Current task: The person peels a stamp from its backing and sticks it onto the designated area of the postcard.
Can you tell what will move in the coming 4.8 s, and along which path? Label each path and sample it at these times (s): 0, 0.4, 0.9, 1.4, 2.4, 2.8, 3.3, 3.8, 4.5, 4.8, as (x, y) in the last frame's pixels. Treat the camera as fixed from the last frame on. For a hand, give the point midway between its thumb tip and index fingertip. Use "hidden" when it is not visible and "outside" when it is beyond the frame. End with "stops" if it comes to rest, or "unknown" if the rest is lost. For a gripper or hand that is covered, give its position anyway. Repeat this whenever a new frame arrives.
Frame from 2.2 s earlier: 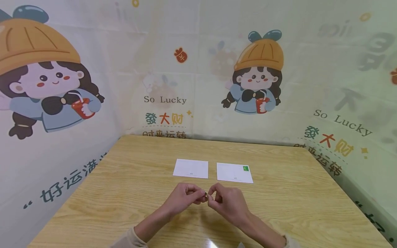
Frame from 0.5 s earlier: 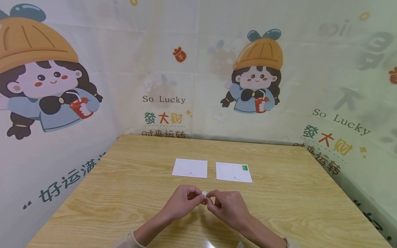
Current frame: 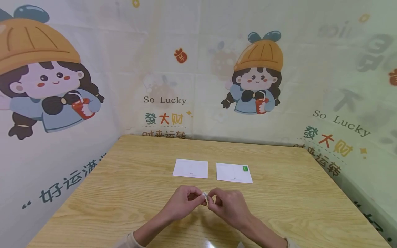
green postage stamp: (205, 197) (205, 196) (203, 195) (202, 195) (205, 198) (205, 199) (205, 197) (209, 188) (210, 179) (210, 176)
small white backing paper: (206, 195) (209, 193) (213, 190) (210, 210) stops
left hand: (206, 202) (204, 203) (201, 203) (201, 203) (204, 204) (204, 205) (202, 201) (193, 192) (181, 178) (180, 174)
right hand: (210, 202) (216, 198) (218, 196) (218, 197) (209, 204) (209, 206) (209, 203) (213, 193) (213, 183) (213, 179)

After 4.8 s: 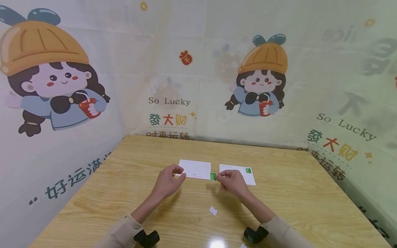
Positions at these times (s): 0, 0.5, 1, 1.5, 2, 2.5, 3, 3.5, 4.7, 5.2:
green postage stamp: (213, 177) (213, 171) (212, 169) (211, 168) stops
right hand: (217, 180) (216, 176) (215, 173) (213, 171) (212, 169) (211, 169) (211, 169) (211, 170) (213, 167) (207, 168)

